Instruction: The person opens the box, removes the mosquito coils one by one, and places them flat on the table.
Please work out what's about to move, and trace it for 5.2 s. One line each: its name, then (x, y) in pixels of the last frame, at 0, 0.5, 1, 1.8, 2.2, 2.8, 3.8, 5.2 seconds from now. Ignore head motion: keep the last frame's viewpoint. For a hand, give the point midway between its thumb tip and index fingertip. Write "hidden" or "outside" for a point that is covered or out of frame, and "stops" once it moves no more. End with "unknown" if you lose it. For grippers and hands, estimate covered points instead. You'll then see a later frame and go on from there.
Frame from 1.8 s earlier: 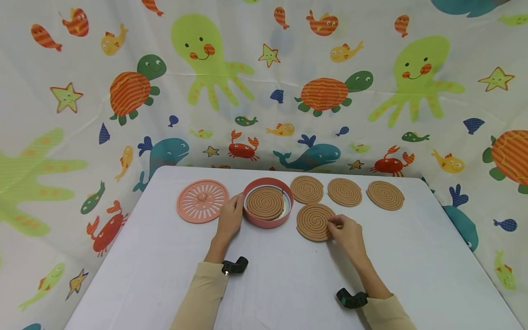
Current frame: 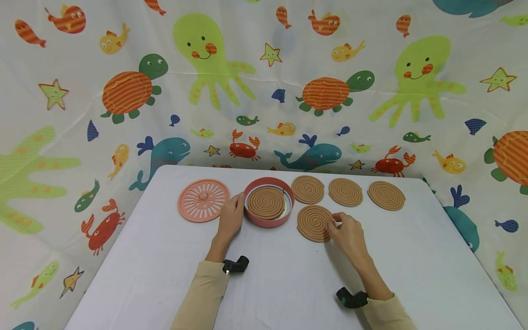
right hand: (328, 220) (327, 211) (320, 204) (305, 194) (297, 190) (286, 189) (275, 192) (270, 198)

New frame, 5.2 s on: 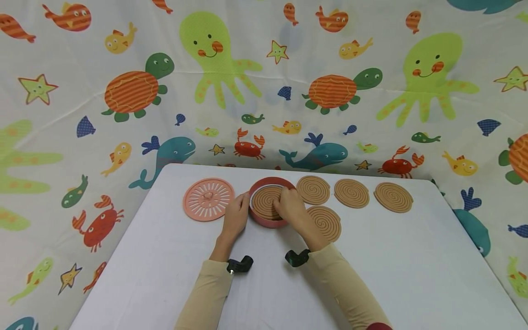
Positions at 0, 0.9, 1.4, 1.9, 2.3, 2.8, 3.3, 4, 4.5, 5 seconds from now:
tan spiral mosquito coil: (270, 202) (269, 199) (269, 199) (270, 199) (270, 198) (274, 195) (281, 194) (294, 194) (306, 194) (319, 195)
right hand: (274, 197) (277, 191) (276, 192) (275, 193) (276, 193) (281, 190) (289, 188) (303, 190) (315, 191) (331, 193)

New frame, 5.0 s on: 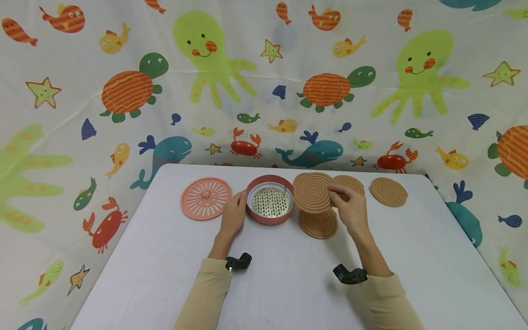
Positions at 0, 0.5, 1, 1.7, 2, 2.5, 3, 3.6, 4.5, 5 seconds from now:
tan spiral mosquito coil: (314, 192) (329, 194) (342, 197) (357, 206) (360, 209) (362, 213) (362, 217) (361, 220) stops
right hand: (326, 189) (341, 192) (354, 196) (369, 205) (373, 207) (376, 214) (375, 217) (373, 221) (374, 225) (375, 226)

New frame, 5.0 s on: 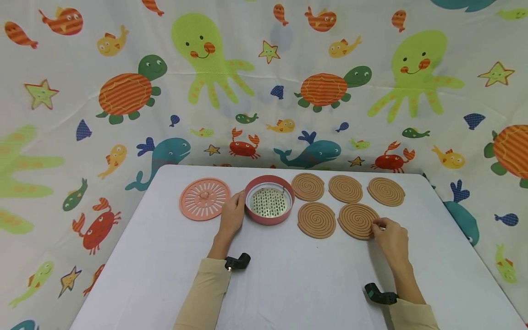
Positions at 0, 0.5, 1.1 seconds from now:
right hand: (372, 226) (372, 224) (366, 216)

